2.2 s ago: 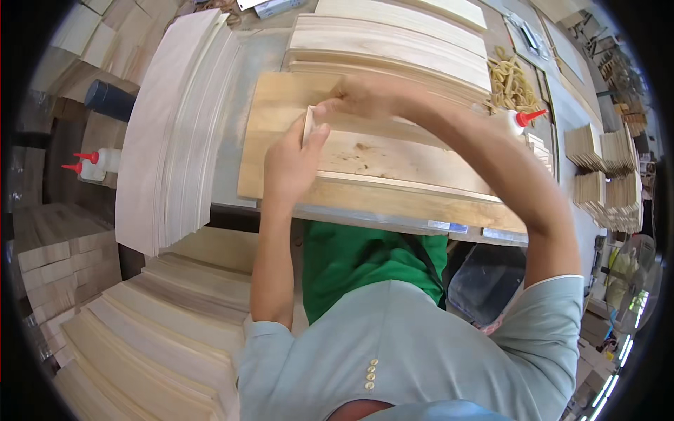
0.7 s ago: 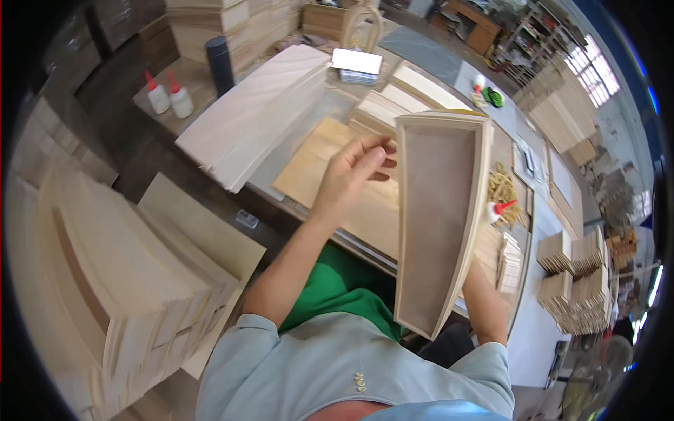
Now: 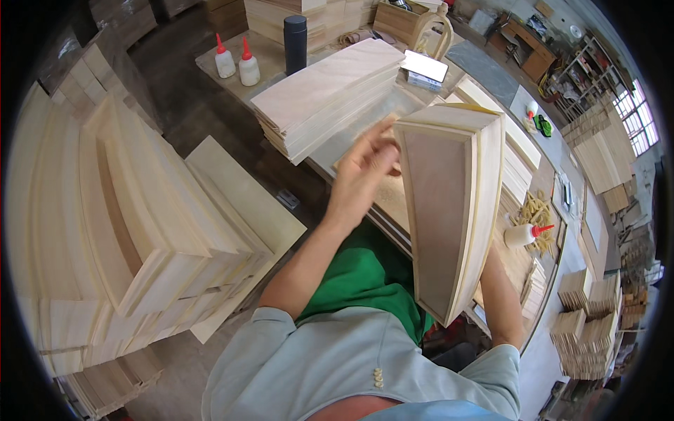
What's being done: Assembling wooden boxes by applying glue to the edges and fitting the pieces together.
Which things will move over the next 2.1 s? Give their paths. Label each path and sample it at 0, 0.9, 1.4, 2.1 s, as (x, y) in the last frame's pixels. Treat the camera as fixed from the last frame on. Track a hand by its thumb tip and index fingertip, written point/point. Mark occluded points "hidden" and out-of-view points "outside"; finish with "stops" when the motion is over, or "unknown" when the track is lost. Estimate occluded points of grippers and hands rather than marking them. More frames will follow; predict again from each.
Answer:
long open wooden box: (451, 205) (408, 200) (338, 136) (96, 212)
left hand: (397, 155)/(402, 139) (385, 166)/(395, 162) (306, 136)/(327, 127) (336, 236)/(344, 226)

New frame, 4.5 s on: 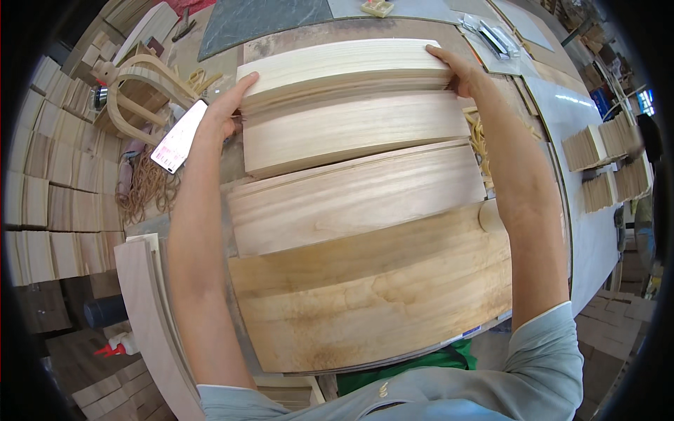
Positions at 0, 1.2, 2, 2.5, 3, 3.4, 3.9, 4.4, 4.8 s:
stack of pale wooden slats: (342, 69) (416, 294) (417, 330) (412, 341) (446, 344) (414, 230) (385, 174) (357, 186) (357, 186)
stack of pale wooden slats: (356, 128) (356, 128) (356, 128) (356, 128) hidden hidden hidden (356, 120) (352, 103)
left hand: (258, 73)/(257, 87) (301, 332)/(255, 282) (304, 358)/(257, 357) (306, 381)/(275, 360) (182, 302)/(179, 264) (192, 207)/(200, 184) (153, 199)/(184, 176) (230, 152)/(244, 152) (236, 125)/(245, 127)
right hand: (424, 46)/(430, 61) (502, 290)/(499, 230) (501, 315)/(510, 288) (516, 305)/(499, 294) (543, 229)/(509, 204) (493, 149)/(472, 150) (537, 105)/(516, 106) (447, 110)/(444, 124) (451, 74)/(449, 91)

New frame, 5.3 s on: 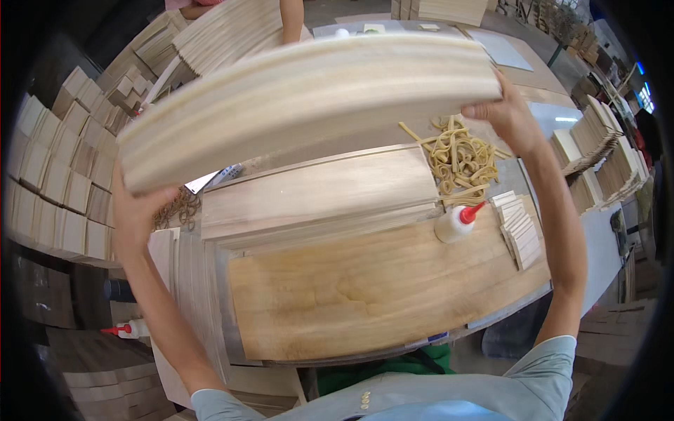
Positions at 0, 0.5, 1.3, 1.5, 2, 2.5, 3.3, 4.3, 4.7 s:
stack of pale wooden slats: (305, 102) (350, 239) (314, 179) (307, 180) (302, 171) (305, 176) (318, 210) stops
pinkish grooved wooden slat: hidden hidden hidden hidden hidden hidden (353, 280) (362, 314) (361, 310)
left hand: (169, 181)/(154, 142) (196, 277)/(158, 269) (189, 214)/(173, 181) (185, 223)/(174, 197) (221, 225)/(186, 186) (201, 210)/(182, 186) (279, 317)/(258, 300) (290, 348)/(271, 320) (297, 345)/(277, 319)
right hand: (461, 108)/(451, 71) (514, 224)/(528, 180) (432, 147)/(430, 148) (434, 151)/(432, 151) (433, 147)/(432, 135) (432, 147)/(445, 123) (437, 272)/(447, 249) (438, 320)/(446, 294) (454, 248)/(479, 217)

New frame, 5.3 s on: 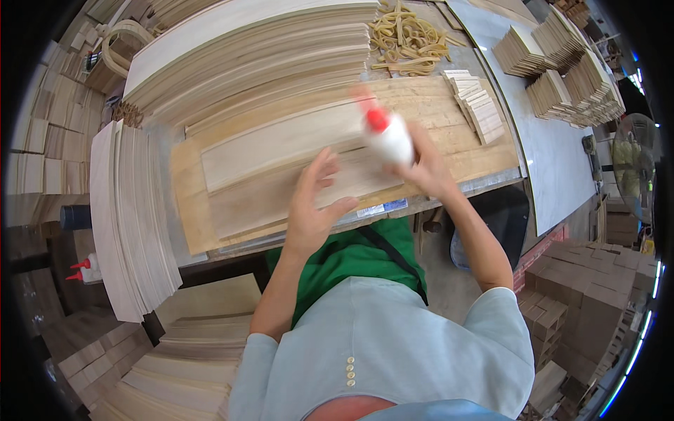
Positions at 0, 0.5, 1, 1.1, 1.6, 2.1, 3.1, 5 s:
white glue bottle with red nozzle: (388, 135) (349, 142) (266, 100) (247, 104) (219, 113) (229, 107) (410, 69) (258, 148)
left hand: (352, 195)/(334, 158) (351, 180)/(321, 142) (299, 218)/(286, 161) (301, 218)/(287, 162) (301, 219)/(286, 162) (301, 219)/(286, 161) (296, 221)/(282, 163) (233, 217)/(209, 166)
right hand: (388, 168)/(391, 126) (371, 149)/(362, 123) (268, 112)/(277, 81) (247, 118)/(257, 85) (215, 124)/(227, 93) (223, 120)/(236, 88) (404, 78)/(415, 53) (256, 163)/(262, 122)

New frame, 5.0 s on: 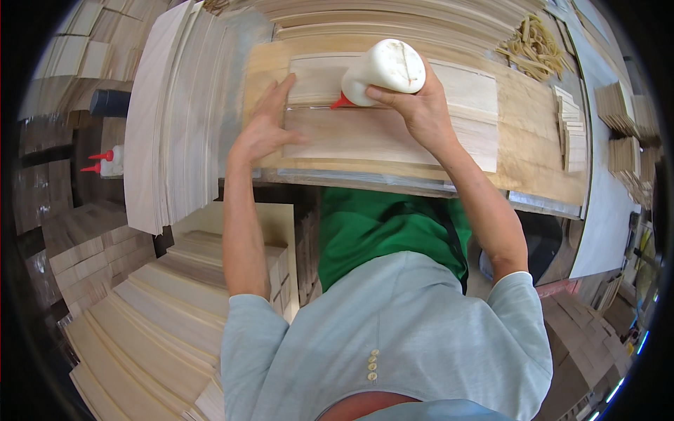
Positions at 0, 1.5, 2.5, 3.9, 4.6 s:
white glue bottle with red nozzle: (381, 74) (564, 135) (547, 113) (549, 194) (280, 77)
left hand: (303, 140)/(294, 77) (294, 141)/(293, 80) (398, 170)/(423, 102) (402, 167)/(425, 99) (420, 165)/(427, 100)
right hand: (369, 90)/(386, 50) (559, 140)/(568, 123) (550, 113)/(554, 108) (551, 199)/(558, 187) (282, 86)/(278, 58)

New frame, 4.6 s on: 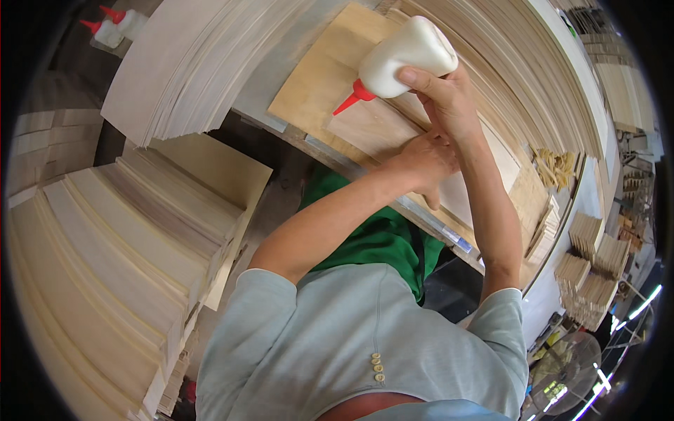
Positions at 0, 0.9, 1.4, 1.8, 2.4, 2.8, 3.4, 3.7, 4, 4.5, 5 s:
white glue bottle with red nozzle: (404, 60) (408, 37) (429, 26) (439, 21) (581, 193) (534, 179) (544, 181) stops
pile of yellow rubber bands: (554, 168) (554, 168) (554, 168) (554, 168) (554, 168) (554, 168) (554, 168) (544, 149) (545, 153) (530, 147) (539, 144)
left hand: (431, 201)/(470, 154) (435, 201)/(478, 158) (434, 201)/(475, 162) (432, 201)/(473, 160) (426, 203)/(470, 161) (423, 198)/(469, 157) (411, 203)/(455, 156) (410, 207)/(444, 156) (408, 206)/(446, 155) (407, 207)/(439, 156) (408, 202)/(451, 154)
right hand: (403, 71)/(402, 39) (403, 52)/(405, 23) (423, 36)/(427, 13) (429, 29)/(443, 9) (592, 201)/(591, 175) (540, 188)/(543, 178) (583, 154)/(588, 152) (548, 112)/(553, 112) (535, 128)/(536, 122) (558, 151)/(567, 145) (545, 157)/(543, 152)

